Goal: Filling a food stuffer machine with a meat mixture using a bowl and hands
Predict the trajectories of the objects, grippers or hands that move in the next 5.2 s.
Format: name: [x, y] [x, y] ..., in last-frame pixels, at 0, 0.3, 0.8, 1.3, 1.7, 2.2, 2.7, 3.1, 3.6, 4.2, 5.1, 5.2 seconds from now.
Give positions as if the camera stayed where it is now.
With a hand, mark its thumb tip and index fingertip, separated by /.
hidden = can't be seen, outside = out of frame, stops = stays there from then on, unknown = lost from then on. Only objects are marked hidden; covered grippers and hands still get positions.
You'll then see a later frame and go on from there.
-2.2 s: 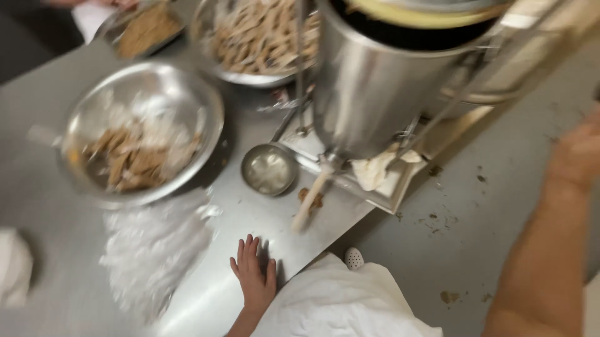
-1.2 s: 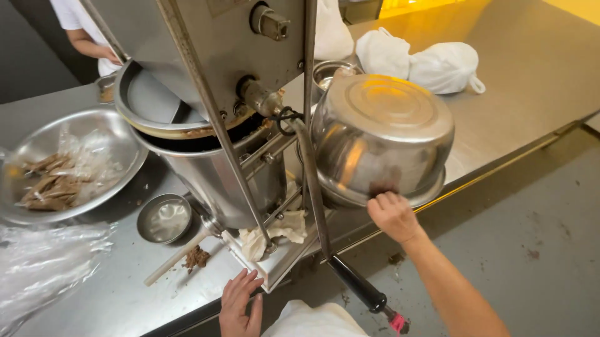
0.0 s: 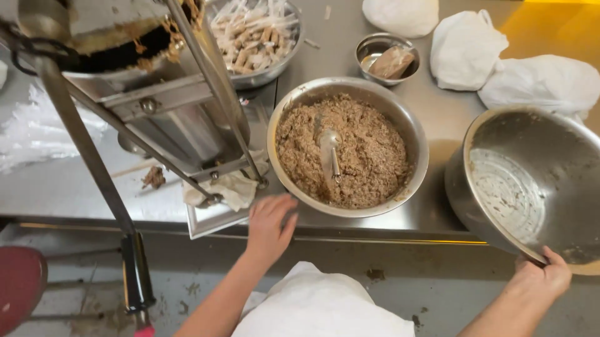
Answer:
large empty steel basin: [532, 185] [521, 170] [524, 144] stops
clear plastic casing sleeve: [321, 126] [323, 132] [314, 132] [303, 139] [323, 116] [350, 96] [356, 96] [354, 119] [345, 114] [354, 102] hidden hidden
left hand: [294, 217]/[295, 206] [329, 173]/[324, 177] [326, 150]/[325, 151] [316, 154]/[314, 153] [335, 134]/[332, 131] [362, 130]/[358, 121] [358, 131]/[340, 108] [351, 133]/[352, 123] [349, 136]/[349, 131] [355, 132]/[356, 123] [249, 215]/[239, 200] [235, 223]/[219, 211]
right hand: [544, 248]/[550, 252] [546, 232]/[539, 233] [333, 190]/[344, 179] [345, 161]/[347, 164] [359, 132]/[352, 132] [361, 124]/[361, 121] [355, 126]/[355, 123] [353, 124]/[352, 118] [351, 135]/[350, 129] [365, 119]/[364, 111] [364, 122]/[362, 116] [361, 112]/[359, 107]

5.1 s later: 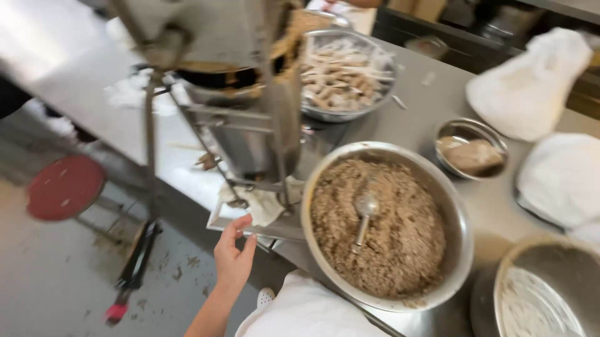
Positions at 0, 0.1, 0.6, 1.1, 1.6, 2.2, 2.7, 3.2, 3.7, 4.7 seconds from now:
left hand: [251, 237]/[249, 220] [235, 239]/[227, 222] [197, 252]/[179, 237] [207, 142]/[164, 118] [195, 127]/[172, 90] [194, 129]/[158, 104] [217, 123]/[212, 112] [227, 102]/[202, 86] [236, 105]/[201, 78] [230, 113]/[202, 85]
right hand: [407, 199]/[407, 192] [407, 189]/[407, 183] [342, 107]/[339, 104] [323, 53]/[319, 56] [313, 66]/[314, 63] [309, 93]/[308, 89] [282, 112]/[276, 113] [324, 18]/[309, 4] [326, 42]/[299, 33] [309, 85]/[288, 78]

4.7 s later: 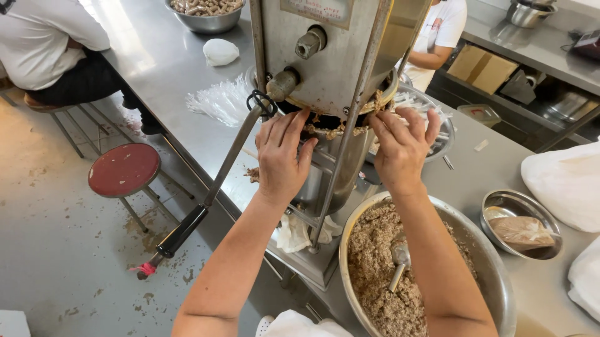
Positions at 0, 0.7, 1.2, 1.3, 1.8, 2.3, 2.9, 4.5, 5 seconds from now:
small lump of meat mixture: [253, 174] [253, 174] [253, 174] [253, 174] [253, 174] [253, 174] [253, 174] [218, 201] [395, 227]
left hand: [316, 136]/[305, 109] [315, 136]/[309, 112] [315, 138]/[311, 115] [315, 138]/[312, 115] [307, 137]/[298, 117] [332, 132]/[328, 137] [325, 133]/[335, 133] [222, 197]/[223, 195] [397, 227]/[399, 215]
right hand: [390, 127]/[371, 118] [399, 119]/[376, 97] [403, 127]/[370, 124] [392, 125]/[360, 125] [404, 120]/[399, 99] [359, 137]/[360, 125] [358, 124]/[370, 131] unknown

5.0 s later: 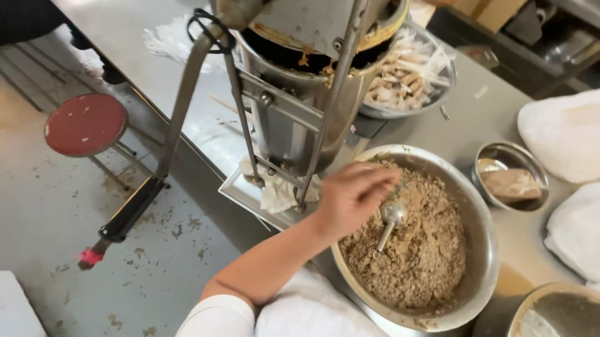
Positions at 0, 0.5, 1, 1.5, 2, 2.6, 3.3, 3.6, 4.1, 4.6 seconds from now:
left hand: [392, 186]/[396, 173] [281, 195]/[283, 194] [332, 230]/[344, 222] [223, 204]/[230, 203] [227, 91]/[224, 93] [268, 111]/[267, 108] [263, 97]/[261, 100] [259, 91]/[259, 92] [229, 83]/[242, 67] [170, 140]/[170, 126]

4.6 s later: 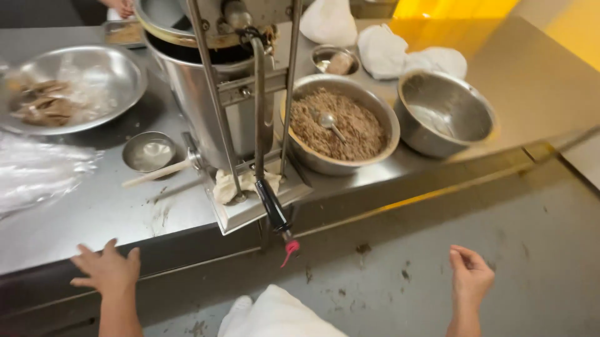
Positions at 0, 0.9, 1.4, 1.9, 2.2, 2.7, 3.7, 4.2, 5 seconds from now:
metal scoop: [328, 122] [328, 122] [328, 122] [328, 122] [328, 122] [328, 122] [334, 97] [338, 98] [335, 114]
steel stuffer cylinder with nozzle: [217, 108] [217, 108] [217, 108] [217, 108] [217, 108] [258, 76] [254, 70] [258, 68] [260, 75]
left hand: [135, 251]/[116, 245] [285, 139]/[290, 131] [306, 114]/[310, 105] [292, 121]/[294, 114] [276, 90]/[272, 74] [301, 62]/[281, 56] [306, 54]/[287, 56] [306, 51]/[289, 54] [299, 48]/[286, 53]
right hand: [451, 251]/[453, 249] [292, 67]/[290, 61] [267, 55]/[269, 45] [315, 62]/[314, 63] [295, 64]/[286, 64] [308, 65]/[306, 62] [354, 108]/[353, 110] [351, 104]/[351, 95] [340, 123]/[332, 113]

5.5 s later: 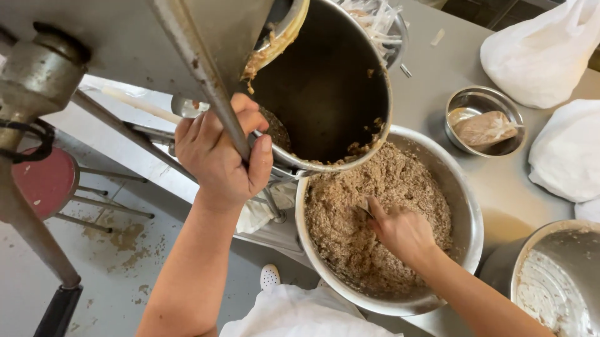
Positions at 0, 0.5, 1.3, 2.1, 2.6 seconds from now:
metal scoop: [364, 213] [362, 228] [374, 231] [300, 94] [485, 169]
steel stuffer cylinder with nozzle: [300, 108] [302, 113] [296, 112] [285, 131] [295, 115]
left hand: [271, 140]/[265, 128] [257, 130]/[263, 126] [255, 134]/[262, 130] [262, 133]/[261, 123] [261, 132]/[266, 127]
right hand: [374, 227]/[373, 200] [360, 234]/[363, 214] [410, 247]/[399, 236] [368, 54]/[367, 19] [528, 189]/[533, 144]

